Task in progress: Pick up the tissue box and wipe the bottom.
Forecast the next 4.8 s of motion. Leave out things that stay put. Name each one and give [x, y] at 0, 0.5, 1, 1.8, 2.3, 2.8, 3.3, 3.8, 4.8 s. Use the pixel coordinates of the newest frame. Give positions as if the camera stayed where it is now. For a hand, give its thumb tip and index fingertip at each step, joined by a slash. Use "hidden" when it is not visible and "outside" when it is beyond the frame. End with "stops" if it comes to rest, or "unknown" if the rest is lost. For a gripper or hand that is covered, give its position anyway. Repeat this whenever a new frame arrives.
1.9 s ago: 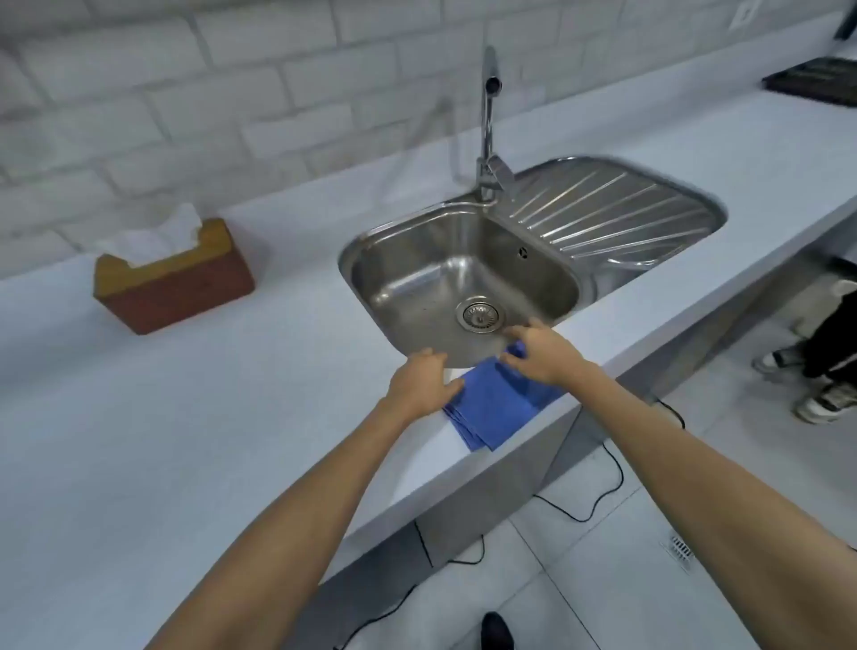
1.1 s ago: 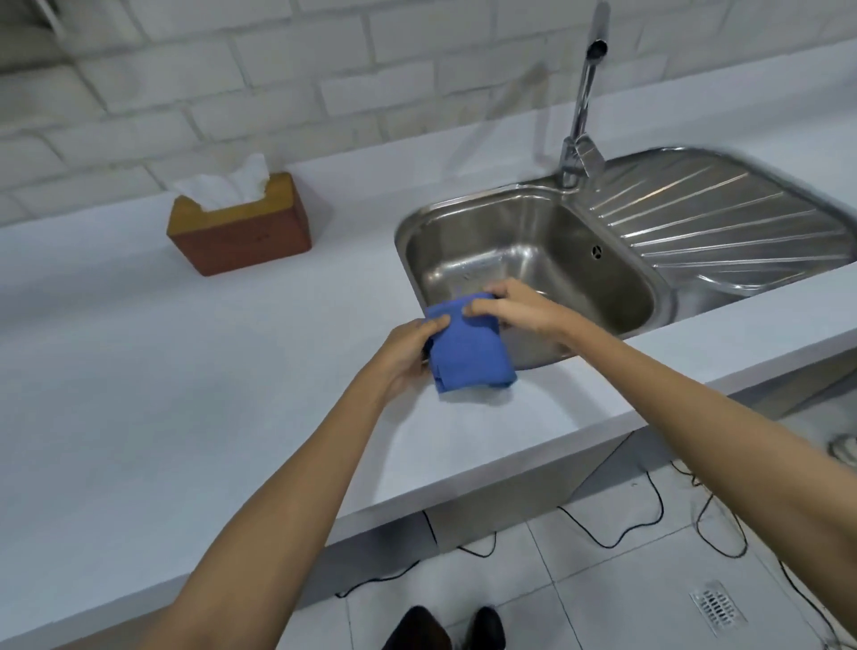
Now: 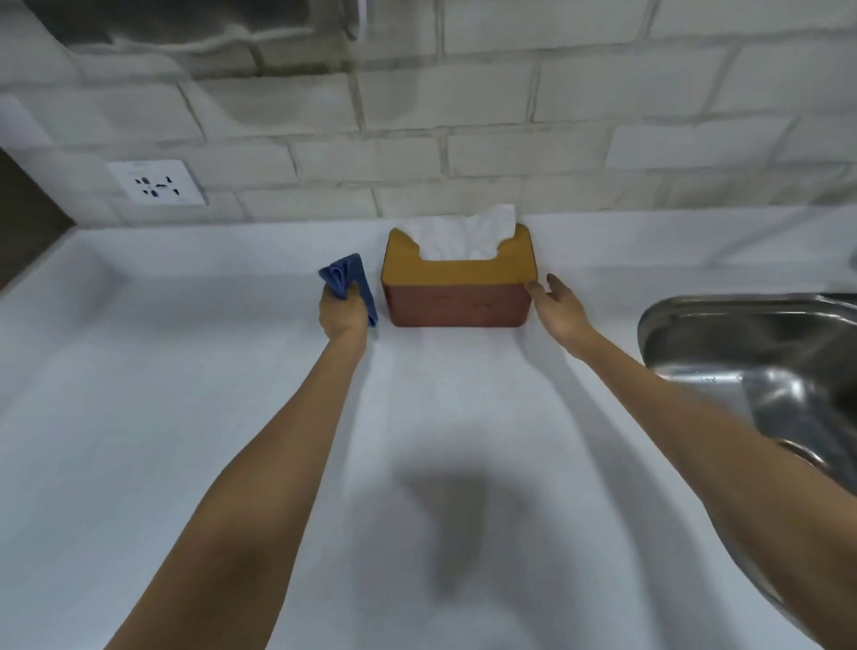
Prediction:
blue rag: [348, 281] [369, 285] [360, 338] [347, 312] [368, 309] [374, 319] [381, 323] [393, 317] [424, 309]
red-brown tissue box with yellow lid: [458, 277] [460, 288] [467, 359] [470, 349] [476, 345] [473, 345] [472, 341] [466, 340] [459, 335]
left hand: [350, 288]/[352, 287] [386, 279]/[382, 282] [370, 298]/[364, 325] [352, 316]/[351, 315] [378, 289]/[343, 277] [390, 306]/[349, 271] [409, 338]/[391, 295] [426, 337]/[406, 287] [466, 318]/[435, 281]
right hand: [529, 274]/[550, 274] [521, 285]/[521, 294] [543, 317]/[555, 334] [532, 306]/[541, 305] [530, 305]/[516, 325] [531, 306]/[508, 312] [530, 306]/[507, 309] [523, 304]/[506, 308] [520, 304]/[507, 306]

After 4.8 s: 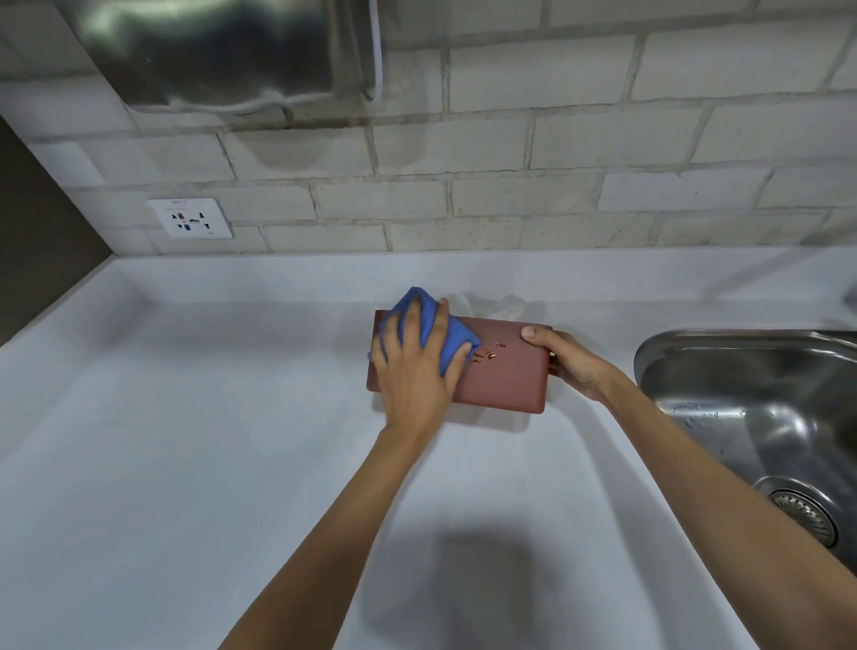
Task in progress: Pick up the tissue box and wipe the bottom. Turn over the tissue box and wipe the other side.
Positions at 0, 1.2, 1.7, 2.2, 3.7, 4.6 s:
blue rag: [426, 334] [450, 378] [449, 360] [406, 348] [454, 358] [370, 368]
red-brown tissue box with yellow lid: [459, 360] [457, 360] [458, 357] [458, 357] [441, 352] [451, 368]
left hand: [465, 344]/[437, 309] [490, 399]/[462, 354] [490, 371]/[457, 333] [442, 351]/[405, 319] [483, 356]/[440, 325] [390, 370]/[371, 359]
right hand: [516, 332]/[506, 335] [514, 332]/[504, 334] [515, 329]/[506, 332] [519, 328]/[508, 332] [481, 328]/[525, 310] [376, 486]/[445, 400]

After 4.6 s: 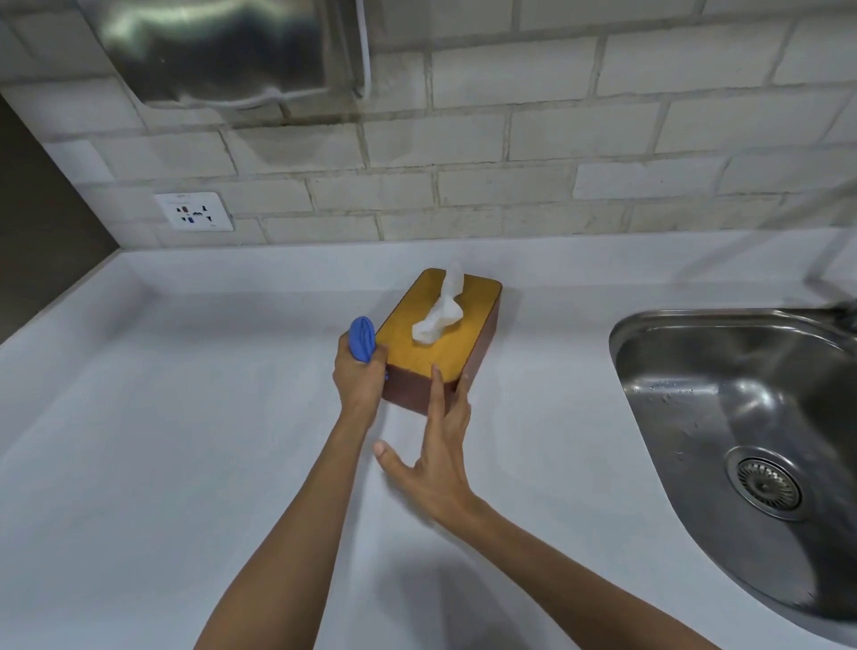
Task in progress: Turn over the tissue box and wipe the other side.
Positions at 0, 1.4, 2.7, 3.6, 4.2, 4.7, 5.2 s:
blue rag: [363, 343] [364, 353] [373, 313] [398, 323] [395, 347] [405, 338] [415, 339]
red-brown tissue box with yellow lid: [437, 338] [439, 330] [463, 331] [463, 328] stops
left hand: [381, 344]/[364, 336] [371, 323]/[373, 341] [373, 292]/[388, 291] [420, 335]/[404, 302] [415, 368]/[407, 334] [429, 352]/[412, 318] [438, 356]/[425, 326]
right hand: [368, 434]/[430, 363] [505, 293]/[499, 297] [511, 290]/[494, 309] [515, 301]/[496, 310] stops

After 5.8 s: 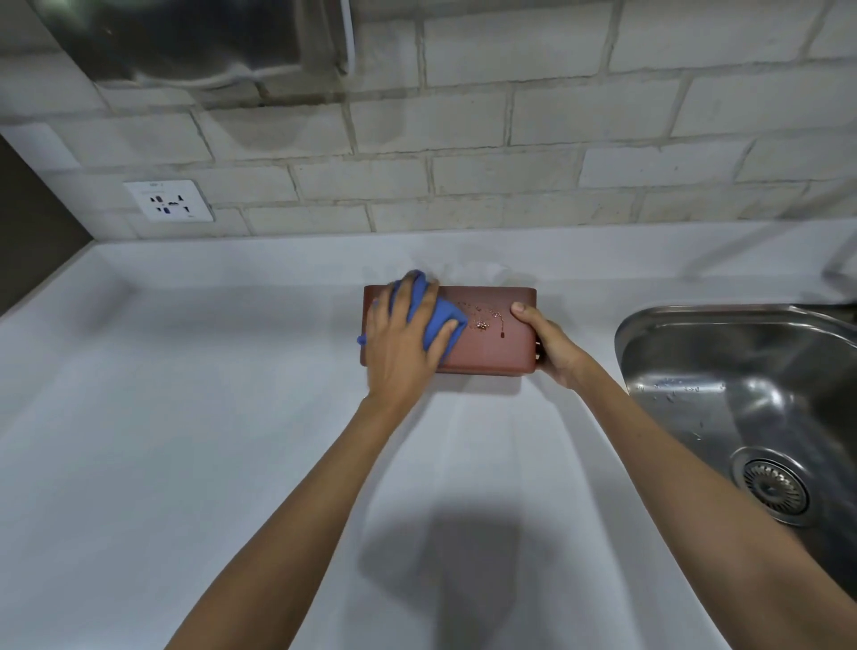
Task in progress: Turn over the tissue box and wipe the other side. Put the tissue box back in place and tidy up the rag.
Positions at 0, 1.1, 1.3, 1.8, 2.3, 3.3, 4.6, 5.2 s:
blue rag: [424, 315] [444, 327] [446, 332] [425, 337] [408, 309] [416, 350] [543, 420] [611, 458]
left hand: [449, 320]/[427, 288] [471, 333]/[450, 303] [474, 340]/[455, 307] [449, 337]/[424, 305] [432, 300]/[397, 273] [433, 336]/[387, 322] [575, 413]/[584, 422] [630, 443]/[612, 442]
right hand: [509, 304]/[497, 317] [501, 304]/[490, 326] [498, 305]/[490, 325] [504, 307]/[497, 322] [502, 310]/[499, 318] [472, 320]/[500, 318] [543, 437]/[533, 418] [702, 504]/[673, 484]

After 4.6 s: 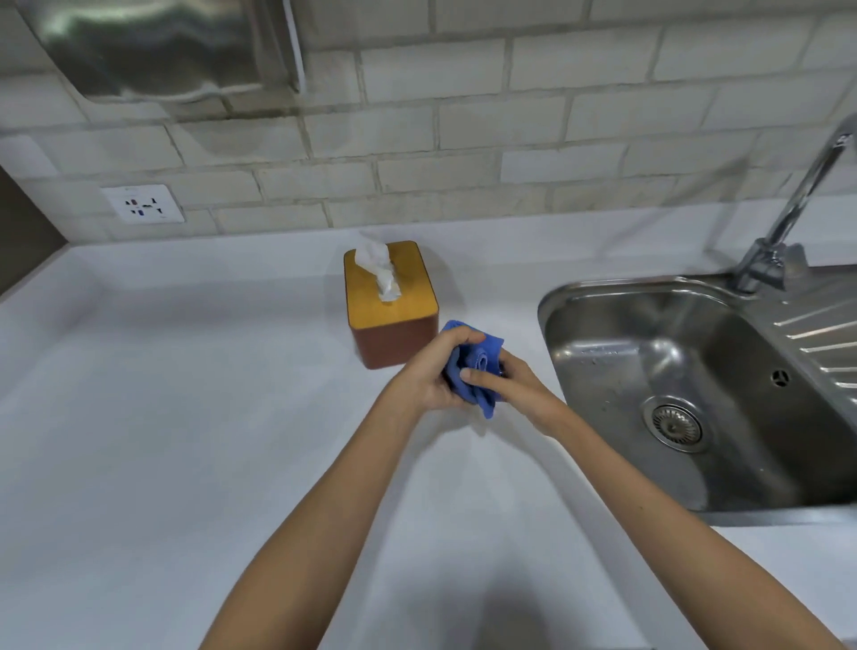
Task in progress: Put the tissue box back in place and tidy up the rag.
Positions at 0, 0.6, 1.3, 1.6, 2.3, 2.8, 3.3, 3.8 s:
blue rag: [474, 367] [529, 394] [650, 475] [702, 518] [703, 541] [704, 558] [704, 558] hidden
red-brown tissue box with yellow lid: [391, 304] [391, 304] [391, 304] [391, 304] [391, 304] [391, 304] [392, 300] [409, 300]
left hand: [485, 344]/[494, 353] [522, 360]/[516, 367] [609, 454]/[616, 466] [658, 493]/[642, 506] [658, 517]/[626, 479] [479, 371]/[445, 379] [381, 300]/[361, 343] [356, 296]/[346, 302]
right hand: [463, 367]/[458, 356] [584, 409]/[566, 399] [743, 458]/[725, 464] [801, 489]/[833, 538] [786, 504]/[813, 493] [636, 371]/[635, 365] [489, 294]/[493, 305] [464, 270]/[476, 260]

